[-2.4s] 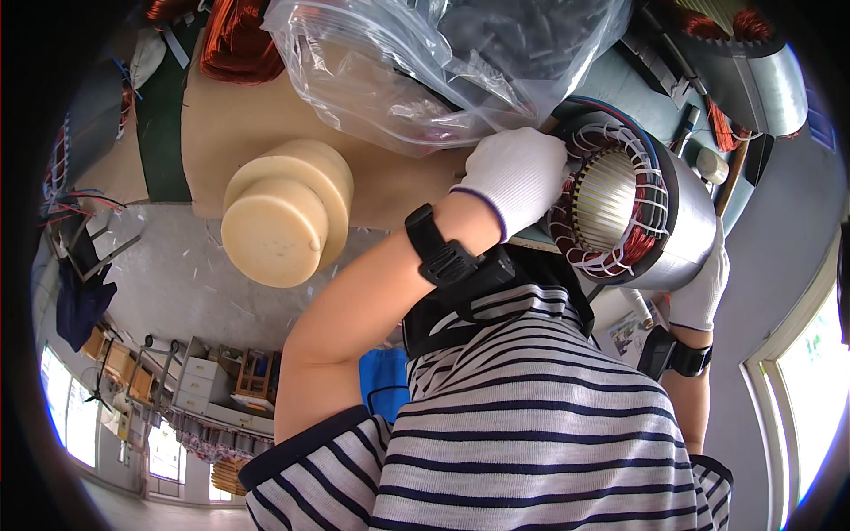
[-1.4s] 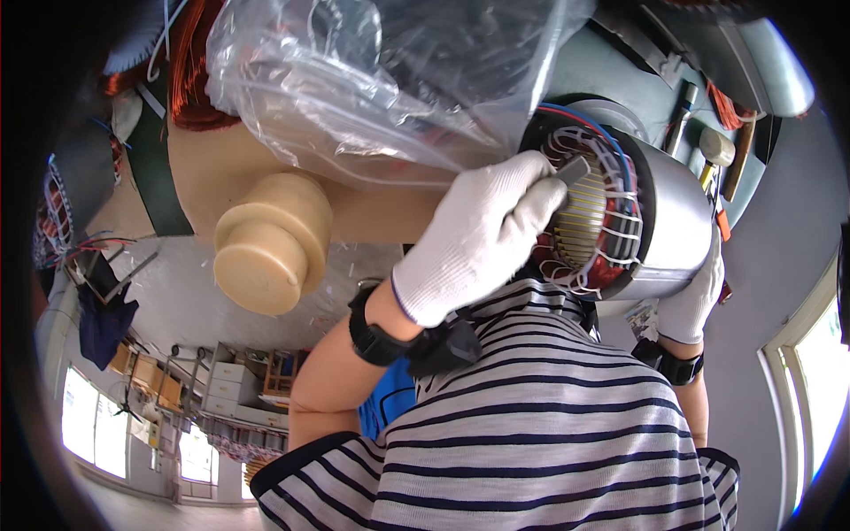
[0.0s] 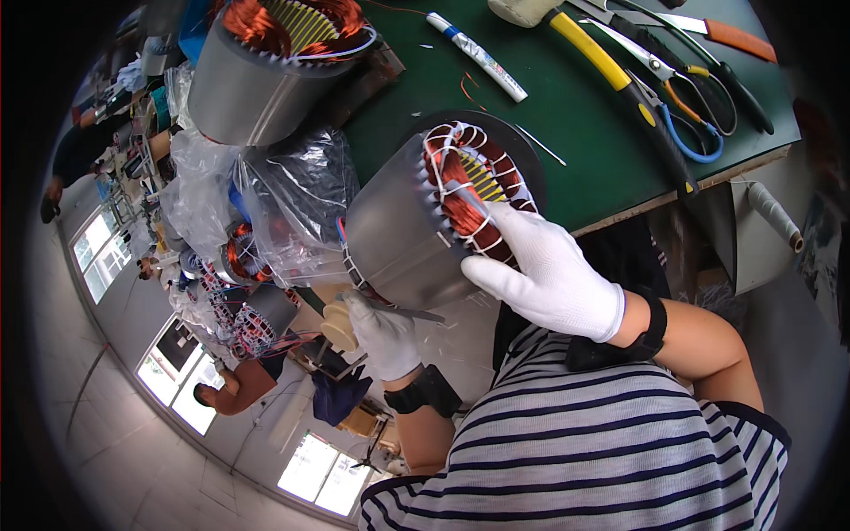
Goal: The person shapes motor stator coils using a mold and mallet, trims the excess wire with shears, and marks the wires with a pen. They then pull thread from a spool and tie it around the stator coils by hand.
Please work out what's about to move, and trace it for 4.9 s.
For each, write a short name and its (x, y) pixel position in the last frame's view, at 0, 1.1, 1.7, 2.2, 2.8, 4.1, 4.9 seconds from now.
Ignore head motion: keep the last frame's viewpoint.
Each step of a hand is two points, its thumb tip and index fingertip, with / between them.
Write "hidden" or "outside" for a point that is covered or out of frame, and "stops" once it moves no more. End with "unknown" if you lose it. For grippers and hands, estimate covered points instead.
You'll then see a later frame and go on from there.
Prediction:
wound stator with white lacing and lead wires: (436, 216) (399, 247) (400, 252) (397, 239) (416, 230) (451, 245) (431, 274)
flat grey metal strip: (405, 312) hidden (601, 132) hidden hidden hidden hidden
left hand: (340, 293)/(365, 256) (494, 263)/(461, 244) (439, 332)/(415, 309) (422, 294)/(367, 235) (390, 280)/(353, 215) (509, 290)/(503, 245) (325, 518)/(320, 481)
right hand: (471, 268)/(478, 207) (549, 206)/(540, 189) (628, 176)/(627, 152) (455, 113)/(452, 101) (456, 141)/(444, 118) (479, 242)/(478, 215) (460, 262)/(474, 239)

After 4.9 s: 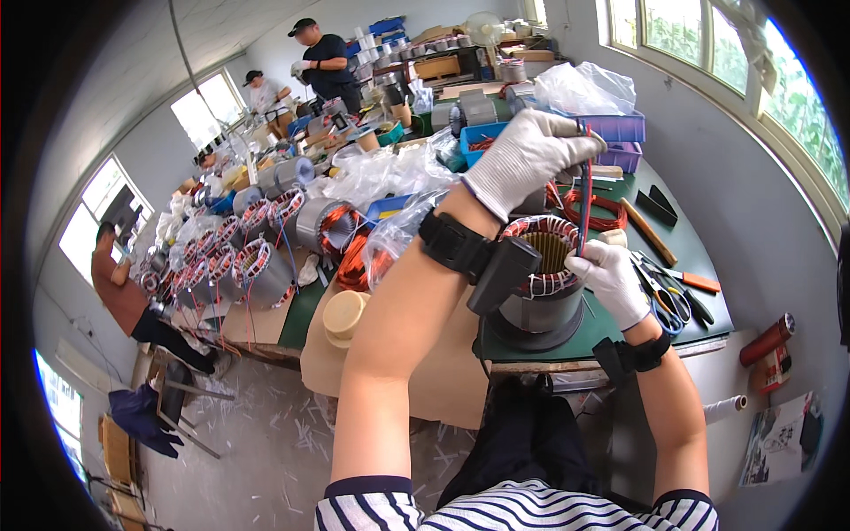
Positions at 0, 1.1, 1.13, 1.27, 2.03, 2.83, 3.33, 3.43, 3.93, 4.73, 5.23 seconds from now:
left hand: (600, 151)/(603, 157) (551, 308)/(554, 278) (552, 308)/(555, 279) (555, 302)/(554, 277) (559, 299)/(553, 274) (561, 295)/(553, 276) (600, 263)/(603, 231) (602, 247)/(604, 241) (617, 160)/(614, 164) (562, 292)/(564, 268) (562, 291)/(564, 269)
right hand: (570, 263)/(576, 265) (577, 288)/(577, 286) (577, 287)/(578, 285) (571, 281)/(571, 282) (573, 281)/(572, 281) (577, 291)/(577, 287) (578, 266)/(575, 259) (566, 266)/(564, 257) (566, 258)/(576, 263) (577, 291)/(575, 290) (576, 288)/(571, 286)

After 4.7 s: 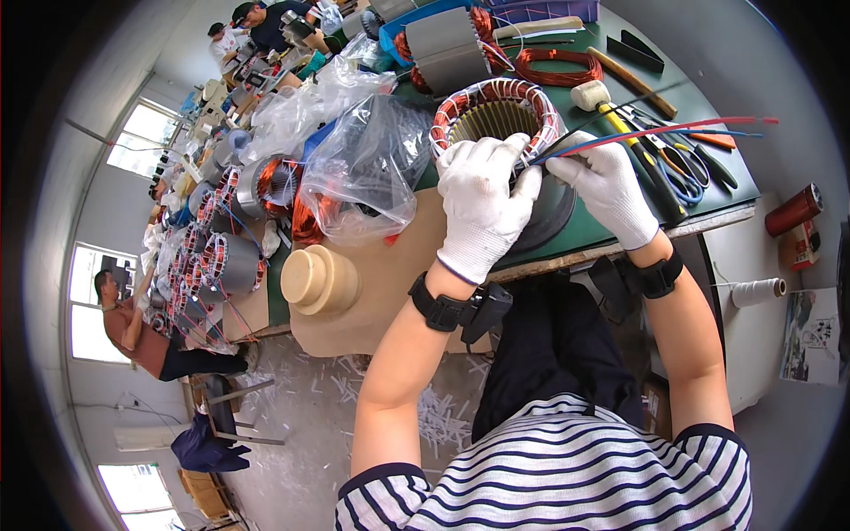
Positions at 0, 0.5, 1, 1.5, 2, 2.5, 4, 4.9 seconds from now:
wound stator with white lacing and lead wires: (499, 143) (497, 144) (506, 164) (500, 156) (505, 164) (493, 148) (424, 250) (257, 455)
left hand: (531, 169)/(525, 138) (530, 168)/(524, 139) (549, 94)/(552, 90) outside outside (435, 40)/(442, 41) (366, 277)/(389, 269) (277, 476)/(278, 470)
right hand: (551, 164)/(549, 163) (549, 159)/(543, 158) (531, 138)/(536, 131) (514, 85)/(524, 89) (532, 103)/(535, 85) (537, 86)/(521, 63) (458, 173)/(456, 198) (260, 431)/(275, 439)

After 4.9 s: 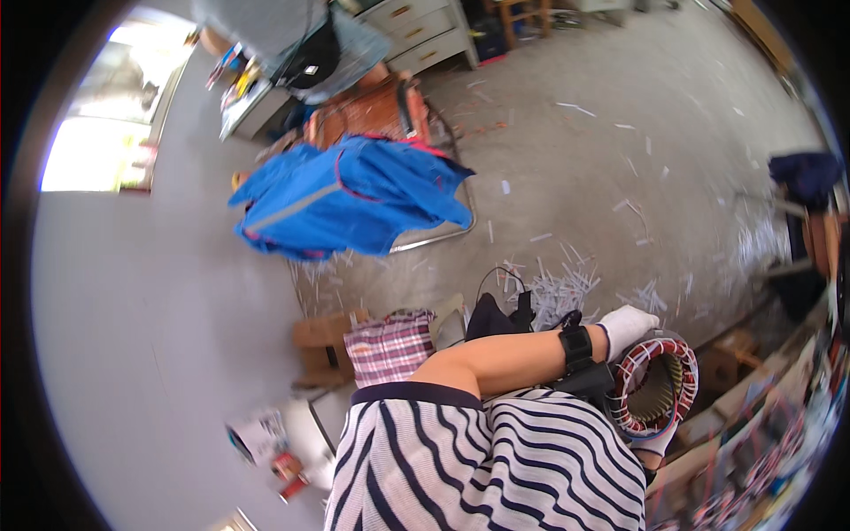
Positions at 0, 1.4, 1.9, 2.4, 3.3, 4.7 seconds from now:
wound stator with white lacing and lead wires: (651, 386) (712, 42) outside hidden hidden hidden
left hand: (647, 332)/(650, 333) (688, 14)/(695, 19) outside unknown
right hand: (654, 398)/(640, 385) (729, 59)/(722, 52) outside unknown

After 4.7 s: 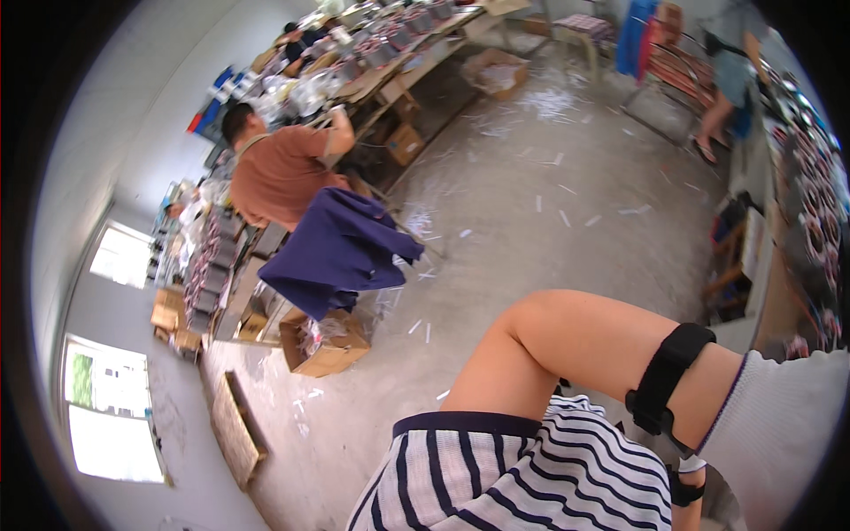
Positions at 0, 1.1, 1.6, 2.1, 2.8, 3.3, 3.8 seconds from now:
wound stator with green-tipped leads: hidden (333, 79) (333, 79) (333, 79) (338, 77) (337, 87) (399, 40)
left hand: (783, 434)/(798, 417) (552, 3)/(547, 0) (419, 38)/(417, 39) (330, 92)/(334, 94) (328, 83)/(334, 80) (326, 102)/(320, 110) (382, 44)/(386, 47)
right hand: (816, 401)/(798, 400) (616, 98)/(619, 103) (472, 66)/(475, 69) (370, 84)/(371, 88) (359, 73)/(354, 79) (348, 70)/(354, 79) (415, 39)/(413, 44)

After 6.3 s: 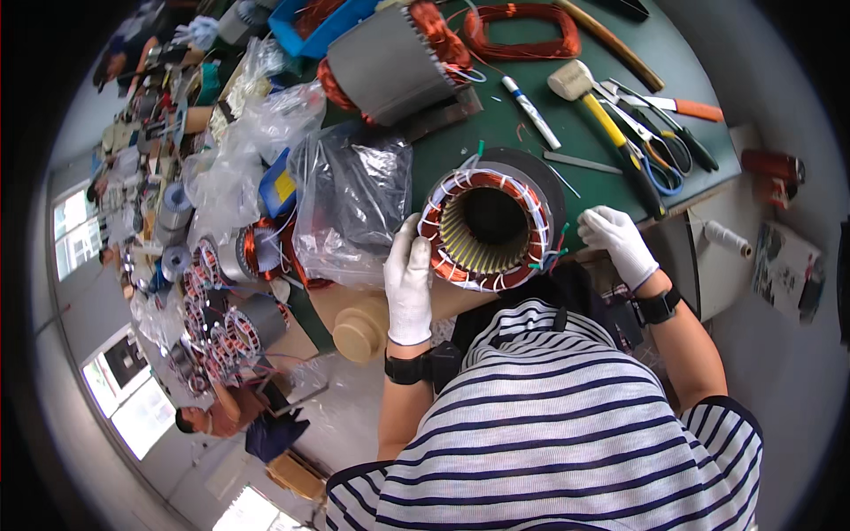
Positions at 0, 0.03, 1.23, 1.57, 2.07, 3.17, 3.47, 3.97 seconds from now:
white and blue marker pen: (534, 115) (534, 115) (513, 225) (464, 145) (501, 105) (527, 268) (530, 313) (285, 321)
small marker cap: (509, 84) (509, 84) (443, 293) (402, 308) (375, 325) (353, 377) (316, 413) (292, 410)
left hand: (418, 235)/(419, 216) (421, 236)/(418, 215) (450, 302)/(439, 275) (419, 302)/(398, 302) (398, 315)/(385, 314) (364, 373)/(354, 367) (322, 410)/(318, 402) (300, 406)/(297, 400)
right hand: (585, 212)/(579, 224) (587, 210)/(582, 223) (475, 228)/(475, 215) (403, 137)/(419, 145) (453, 102)/(458, 103) (712, 224)/(705, 199) (470, 378)/(466, 356) (260, 360)/(262, 352)

